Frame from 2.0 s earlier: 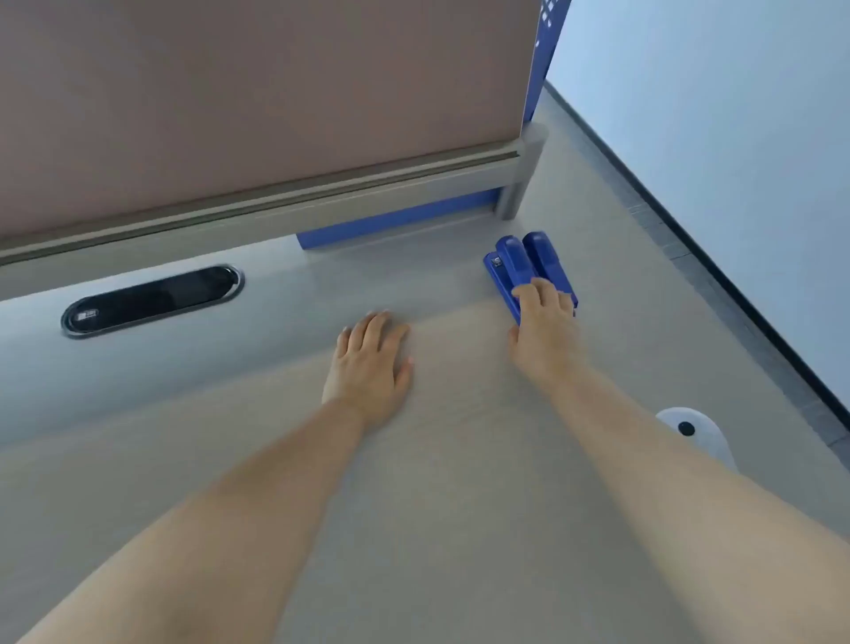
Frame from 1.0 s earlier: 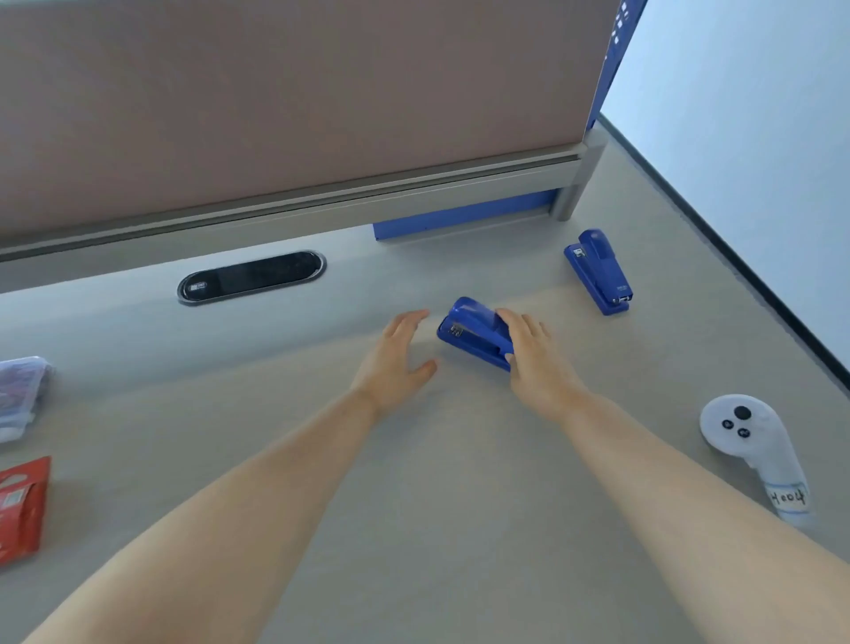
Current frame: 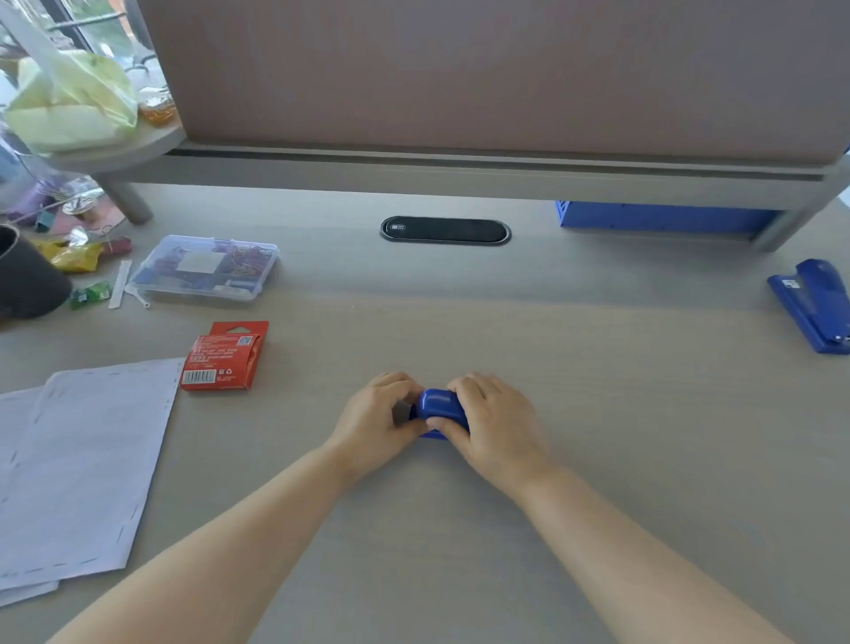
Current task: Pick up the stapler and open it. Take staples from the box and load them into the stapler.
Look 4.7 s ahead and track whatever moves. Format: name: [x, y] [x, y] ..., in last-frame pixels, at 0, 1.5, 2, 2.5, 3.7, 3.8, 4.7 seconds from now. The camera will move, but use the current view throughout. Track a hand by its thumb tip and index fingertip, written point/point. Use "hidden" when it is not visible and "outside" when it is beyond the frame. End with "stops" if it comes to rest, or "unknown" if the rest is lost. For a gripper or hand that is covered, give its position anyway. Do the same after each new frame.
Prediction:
blue stapler: [440, 412] [492, 450] [499, 436] [508, 447] stops
red staple box: [223, 357] [223, 357] [223, 357] [223, 357] [256, 357] [250, 355] [247, 359]
left hand: [425, 422]/[427, 411] [416, 428]/[418, 405] [412, 425]/[418, 406] [319, 398]/[313, 355] [277, 402]/[242, 331] [276, 399]/[237, 330] [280, 403]/[235, 331]
right hand: [429, 416]/[450, 405] [638, 413]/[615, 405] [616, 430]/[620, 408] [416, 402]/[417, 380] [260, 373]/[258, 361] [261, 371]/[255, 355] [265, 379]/[247, 356]

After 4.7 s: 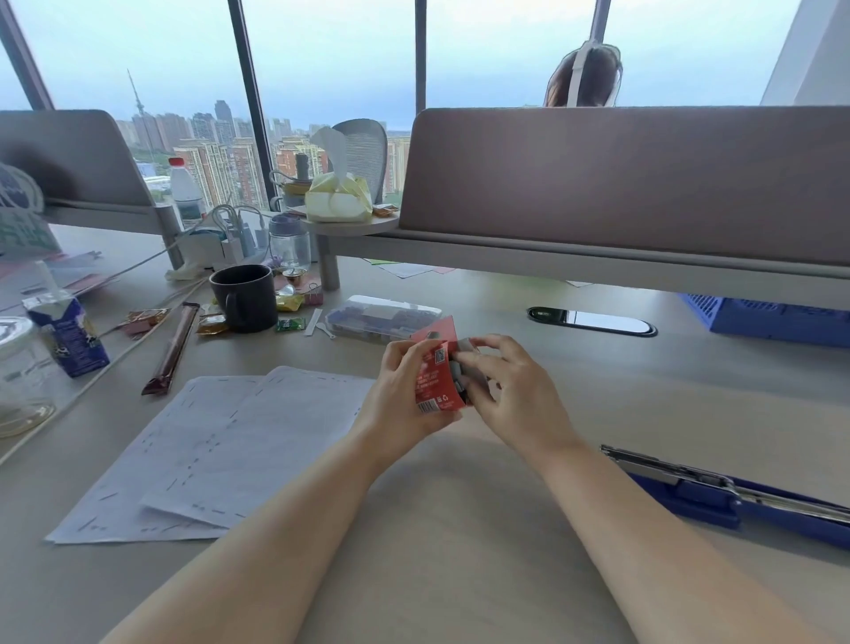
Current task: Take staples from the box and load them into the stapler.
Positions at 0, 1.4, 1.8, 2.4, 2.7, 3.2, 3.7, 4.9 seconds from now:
blue stapler: [724, 499] [724, 499] [724, 499] [724, 499] [699, 494] [688, 495] [678, 495] [676, 492]
red staple box: [437, 368] [451, 382] [457, 386] [441, 388] [451, 400] stops
strip of staples: hidden hidden [487, 356] [577, 379] [664, 426] [668, 451] [639, 460] hidden
left hand: [462, 413]/[439, 337] [483, 423]/[455, 348] [472, 415]/[460, 345] [528, 430]/[527, 384] [615, 476]/[604, 441] [622, 474]/[610, 460] [626, 477]/[610, 462] [610, 479]/[599, 458]
right hand: [464, 376]/[452, 353] [474, 347]/[481, 356] [494, 339]/[506, 355] [571, 394]/[577, 374] [663, 414]/[669, 414] [662, 458]/[657, 437] [653, 466]/[643, 457] [695, 440]/[678, 417]

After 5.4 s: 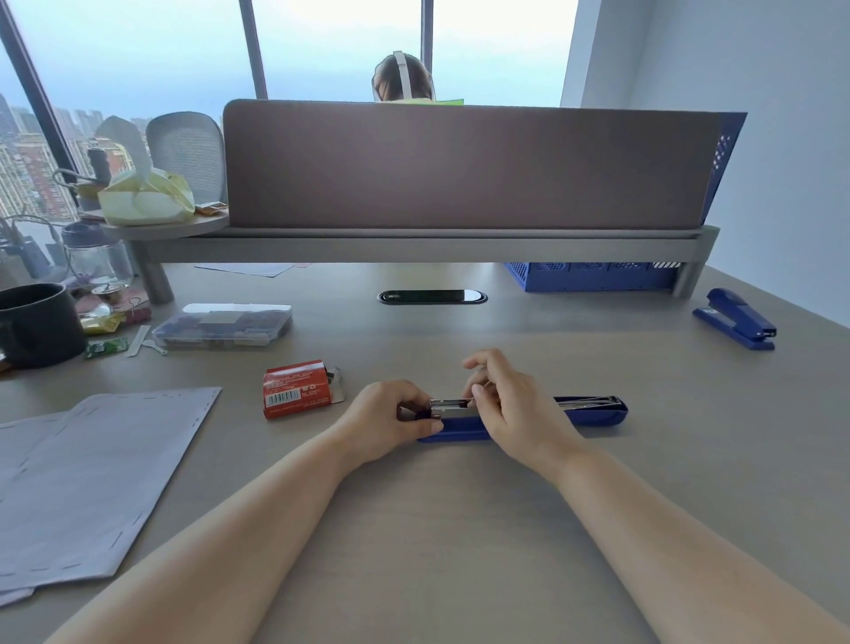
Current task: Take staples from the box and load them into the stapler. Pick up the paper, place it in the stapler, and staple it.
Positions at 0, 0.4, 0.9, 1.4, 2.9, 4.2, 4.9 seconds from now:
blue stapler: [478, 421] [478, 409] [470, 399] [475, 405] [250, 480] [225, 469] [222, 475]
white sheet of paper: [90, 481] [90, 481] [90, 481] [90, 481] [136, 461] [121, 458] [132, 458]
left hand: [441, 422]/[434, 409] [413, 392]/[409, 389] [393, 384]/[392, 379] [413, 398]/[411, 379] [78, 502]/outside [29, 462]/[12, 459] [25, 459]/[7, 454]
right hand: [476, 384]/[464, 366] [502, 425]/[521, 411] [512, 409]/[538, 383] [498, 342]/[501, 343] [158, 441]/[226, 459] [129, 384]/[172, 418] [149, 419]/[175, 441]

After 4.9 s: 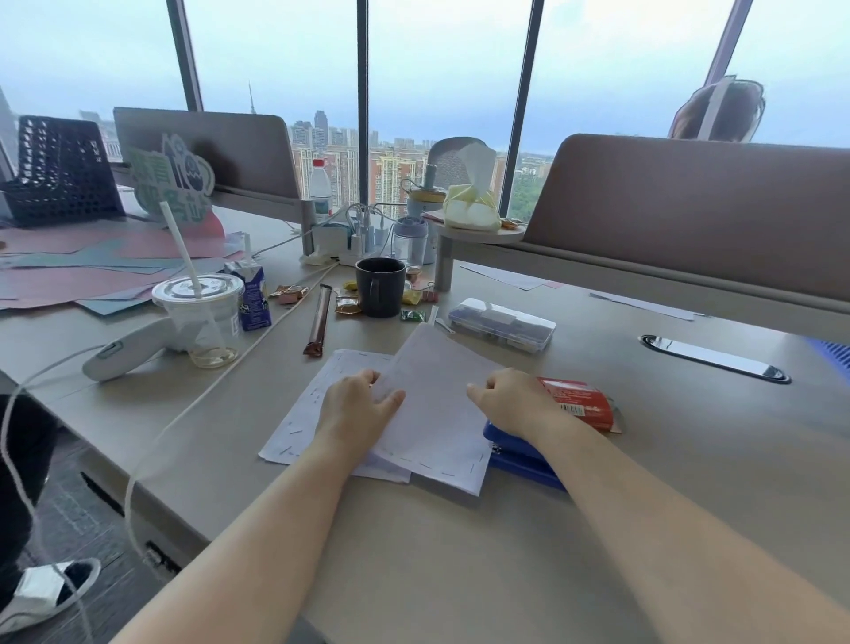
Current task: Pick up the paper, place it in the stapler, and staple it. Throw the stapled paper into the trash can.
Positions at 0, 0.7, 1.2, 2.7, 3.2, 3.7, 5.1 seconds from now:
white sheet of paper: [433, 408] [437, 408] [436, 411] [423, 349] [492, 384] [535, 371] outside
left hand: [399, 383]/[383, 374] [399, 377]/[389, 372] [387, 376]/[382, 379] [357, 350]/[355, 362] [486, 340]/[481, 318] [530, 324]/[525, 301] outside
right hand: [473, 385]/[490, 411] [471, 380]/[486, 396] [488, 391]/[492, 364] [471, 377]/[467, 368] [543, 351]/[528, 354] [578, 334]/[571, 355] unknown

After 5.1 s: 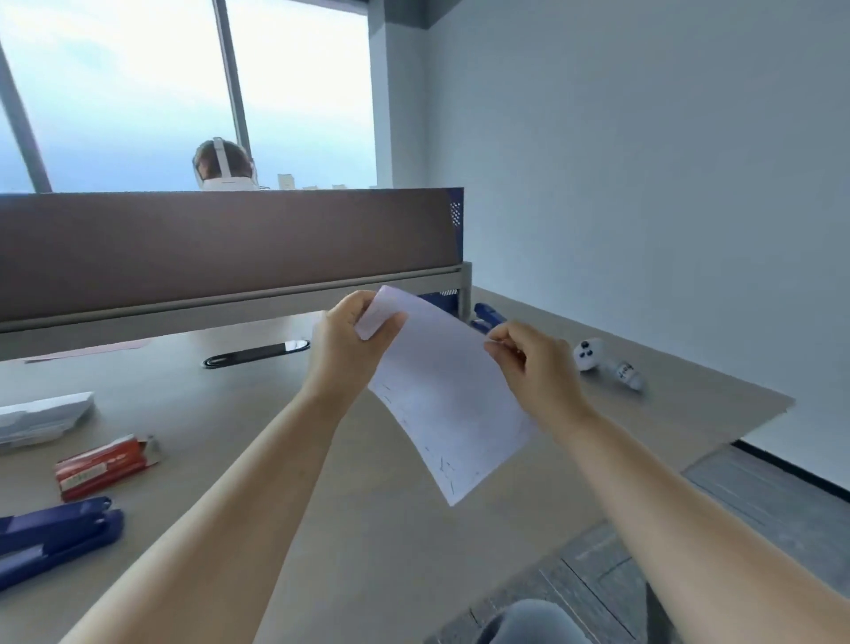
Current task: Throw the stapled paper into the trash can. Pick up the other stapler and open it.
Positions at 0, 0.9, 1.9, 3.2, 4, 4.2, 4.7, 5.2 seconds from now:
blue stapler: [487, 317] [487, 317] [487, 317] [487, 317] [483, 316] [483, 317] [429, 344] [346, 431]
white sheet of paper: [442, 392] outside outside hidden hidden hidden hidden hidden
left hand: [399, 314]/[395, 307] outside outside [455, 376]/[457, 379] [427, 353]/[421, 345] [427, 353]/[421, 344] [411, 357]/[391, 338] [314, 453]/[308, 436]
right hand: [487, 342]/[486, 346] outside outside [538, 385]/[529, 387] [491, 333]/[494, 312] [495, 331]/[493, 311] [450, 350]/[439, 332] [362, 428]/[340, 409]

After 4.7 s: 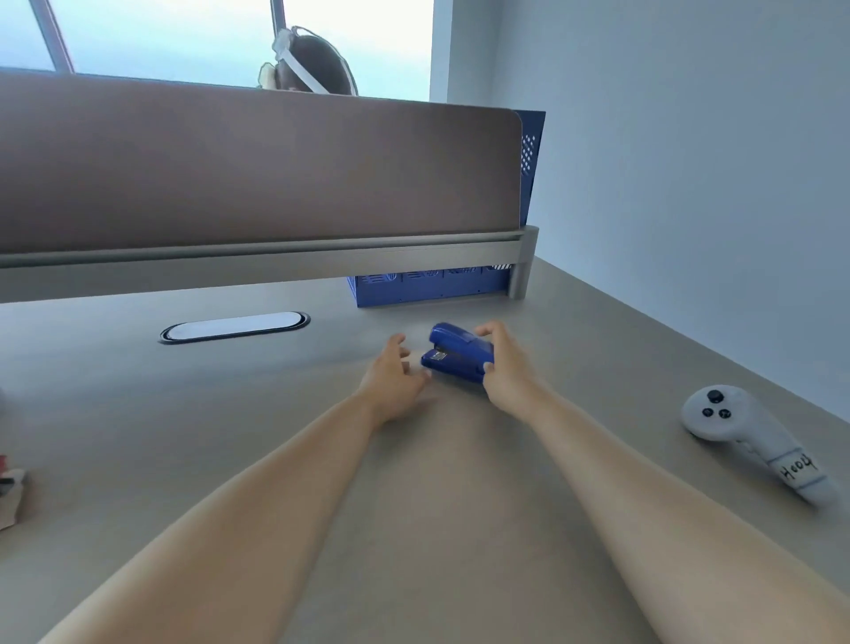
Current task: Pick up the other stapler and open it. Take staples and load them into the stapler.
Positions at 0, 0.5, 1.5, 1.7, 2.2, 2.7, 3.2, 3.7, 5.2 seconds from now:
blue stapler: [460, 353] [276, 560] outside outside outside outside [194, 610] [200, 604] [205, 604]
red staple box: [7, 489] [7, 489] [7, 489] [7, 489] [7, 489] [7, 489] [7, 489] [7, 489] [75, 433]
left hand: [430, 371]/[405, 334] [232, 571]/[214, 555] outside outside outside outside/[130, 612] [70, 634]/[101, 566] [51, 642]/[72, 584] outside
right hand: [489, 367]/[477, 336] [318, 538]/[286, 495] outside outside outside/[79, 609] [236, 499]/[272, 434] [385, 457]/[373, 450] [374, 491]/[375, 481] outside

